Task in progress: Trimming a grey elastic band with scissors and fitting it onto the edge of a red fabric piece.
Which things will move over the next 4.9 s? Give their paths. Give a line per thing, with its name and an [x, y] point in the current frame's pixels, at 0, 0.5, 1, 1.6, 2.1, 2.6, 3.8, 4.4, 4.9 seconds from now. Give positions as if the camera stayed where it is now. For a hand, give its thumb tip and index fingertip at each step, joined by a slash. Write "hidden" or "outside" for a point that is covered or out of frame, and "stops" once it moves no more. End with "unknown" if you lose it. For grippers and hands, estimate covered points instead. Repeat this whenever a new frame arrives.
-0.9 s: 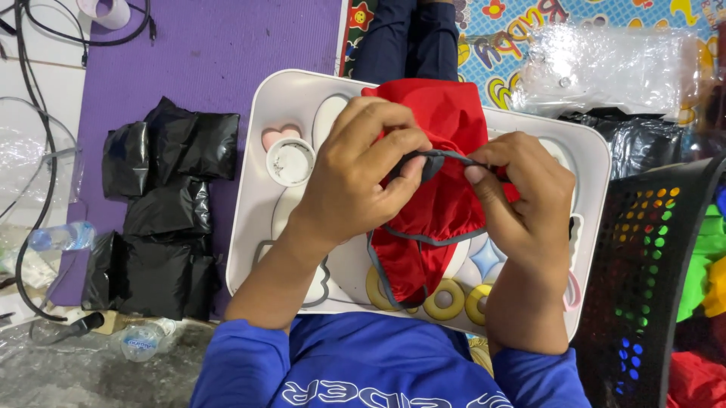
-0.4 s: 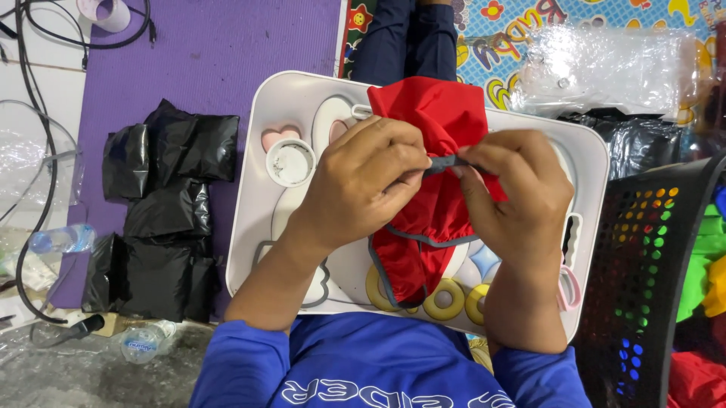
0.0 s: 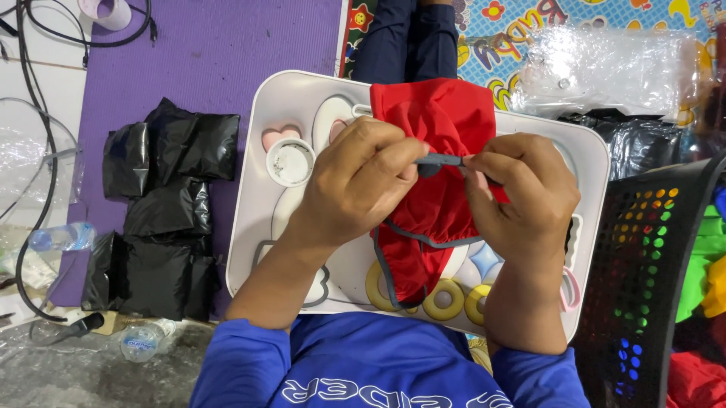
red fabric cover with grey elastic trim: [433, 190] [430, 187] [427, 194] [427, 194] [434, 175] [431, 152] [421, 160] [403, 152] [402, 141]
left hand: [403, 151]/[423, 143] [427, 172]/[439, 162] [424, 167]/[428, 172] [431, 187]/[425, 179] [393, 149]/[392, 163] [376, 147]/[369, 148] [348, 140]/[351, 133] [312, 129]/[331, 121] [223, 152]/[209, 144]
right hand: [466, 167]/[475, 163] [436, 172]/[453, 169] [468, 171]/[456, 162] [442, 189]/[457, 174] [486, 156]/[497, 184] [500, 159]/[515, 200] [539, 137]/[537, 125] [509, 135]/[509, 121] [552, 112]/[567, 94]

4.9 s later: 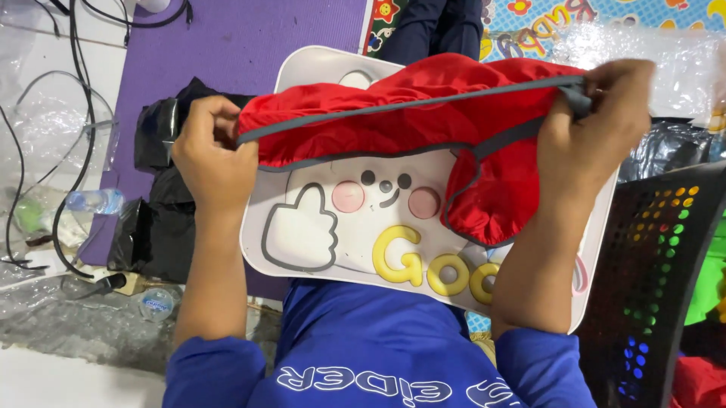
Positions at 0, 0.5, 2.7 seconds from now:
red fabric cover with grey elastic trim: [420, 119] [353, 110] outside
left hand: [248, 124]/[235, 113] [171, 103]/[173, 68] [144, 92]/[170, 75]
right hand: [575, 96]/[590, 76] [538, 197]/[545, 176] [648, 193]/[657, 190]

